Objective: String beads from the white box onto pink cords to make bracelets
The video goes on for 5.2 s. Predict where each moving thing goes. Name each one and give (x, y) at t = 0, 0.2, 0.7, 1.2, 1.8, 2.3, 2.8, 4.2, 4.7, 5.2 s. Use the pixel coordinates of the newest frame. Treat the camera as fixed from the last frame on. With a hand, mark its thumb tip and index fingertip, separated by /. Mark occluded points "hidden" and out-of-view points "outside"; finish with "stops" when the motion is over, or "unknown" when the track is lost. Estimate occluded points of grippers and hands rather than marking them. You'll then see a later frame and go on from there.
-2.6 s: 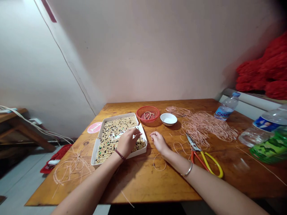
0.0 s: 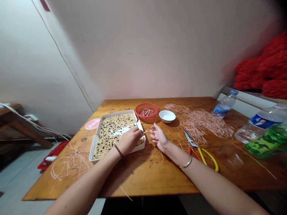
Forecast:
left hand: (143, 135)/(143, 136) (144, 136)/(144, 137) (146, 139)/(145, 139) (147, 141)/(146, 142) (147, 139)/(145, 141) (146, 135)/(144, 138) (143, 130)/(142, 132) (142, 136)/(140, 137) (139, 135)/(138, 138) (139, 135)/(137, 138)
right hand: (154, 122)/(153, 128) (153, 123)/(153, 130) (154, 126)/(156, 133) (154, 128)/(158, 134) (152, 129)/(157, 135) (152, 129)/(155, 134) (145, 131)/(145, 137) (148, 128)/(145, 130) (154, 125)/(153, 128) (152, 124)/(154, 131)

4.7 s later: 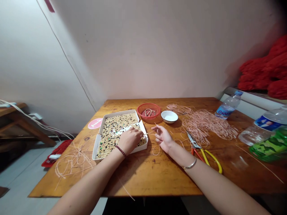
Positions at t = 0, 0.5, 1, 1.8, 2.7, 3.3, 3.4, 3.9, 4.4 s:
pink cord strung with beads: (155, 149) (154, 151) (154, 150) (152, 147) (149, 149) (155, 153) (155, 152) stops
left hand: (141, 135)/(140, 138) (142, 135)/(140, 138) (140, 134)/(140, 136) (141, 125)/(141, 125) (141, 125)/(141, 128) (140, 123)/(140, 125) (140, 123)/(140, 125) (140, 123)/(139, 125) (141, 124)/(142, 126)
right hand: (157, 126)/(155, 128) (155, 124)/(156, 131) (148, 132)/(148, 135) (147, 132)/(149, 135) (144, 138)/(146, 140) (147, 133)/(148, 137) (147, 133)/(147, 137) (145, 138)/(145, 137) (149, 134)/(151, 135)

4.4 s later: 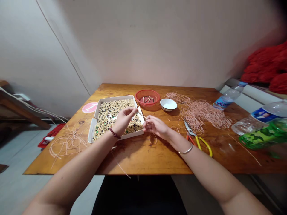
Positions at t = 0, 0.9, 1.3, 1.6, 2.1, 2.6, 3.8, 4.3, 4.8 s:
pink cord strung with beads: (151, 136) (149, 132) (148, 134) (148, 135) (146, 133) (146, 135) (148, 135) (148, 132) (148, 130)
left hand: (139, 109)/(138, 112) (136, 107)/(135, 111) (136, 107)/(135, 110) (136, 107)/(135, 111) (134, 106)/(134, 109) (132, 105)/(132, 107) (134, 106)/(134, 108) stops
right hand: (146, 120)/(148, 121) (146, 117)/(145, 122) (142, 124)/(142, 123) (141, 126)/(143, 126) (142, 124)/(143, 125) (142, 125)/(144, 121) (143, 125)/(141, 124) (147, 119)/(148, 121) (147, 117)/(148, 121)

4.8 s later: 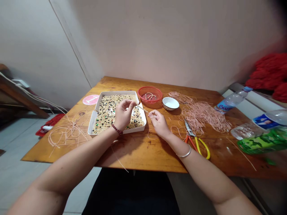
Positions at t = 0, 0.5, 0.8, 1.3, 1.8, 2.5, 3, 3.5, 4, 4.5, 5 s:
pink cord strung with beads: (149, 127) (148, 112) (148, 111) (149, 111) (148, 112) (148, 112) (148, 112) (148, 113) (149, 108) (146, 115) (146, 112)
left hand: (136, 102)/(135, 104) (136, 102)/(134, 105) (140, 104)/(138, 103) (139, 104)/(137, 106) (142, 106)/(140, 105) (140, 105)/(139, 106) (140, 105)/(139, 106) (137, 104)/(135, 105) (141, 108)/(139, 109) (144, 114)/(144, 114) (144, 112)/(143, 113)
right hand: (149, 113)/(149, 117) (150, 112)/(147, 115) (150, 112)/(148, 116) (150, 111)/(148, 116) (149, 112)/(147, 117) (149, 112)/(147, 117) (150, 112)/(148, 117) (151, 111)/(148, 117) (158, 106)/(150, 109) (148, 111)/(143, 114) (148, 111)/(147, 117)

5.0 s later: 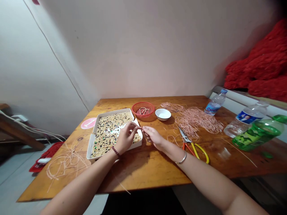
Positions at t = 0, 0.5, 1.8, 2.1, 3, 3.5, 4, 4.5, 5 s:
pink cord strung with beads: (141, 128) (140, 129) (151, 135) (150, 143) stops
left hand: (139, 129)/(138, 129) (137, 127)/(135, 129) (131, 126)/(130, 128) (131, 121)/(129, 123) (142, 135)/(141, 135) (140, 130)/(138, 132) (140, 129)/(135, 129) (137, 126)/(132, 128) (135, 133)/(130, 129)
right hand: (142, 127)/(143, 133) (142, 128)/(143, 133) (152, 125)/(150, 128) (149, 123)/(147, 130) (142, 128)/(141, 131) (144, 127)/(144, 131) (140, 130)/(140, 134) stops

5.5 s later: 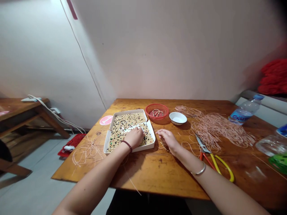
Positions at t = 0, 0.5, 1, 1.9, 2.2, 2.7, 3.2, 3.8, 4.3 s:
left hand: (144, 134)/(142, 134) (152, 141)/(149, 140) (151, 137)/(151, 138) (153, 137)/(151, 138) (152, 138)/(150, 138) (153, 137)/(149, 138) (153, 138)/(149, 139) stops
right hand: (158, 132)/(157, 134) (157, 131)/(159, 136) (155, 134)/(158, 139) stops

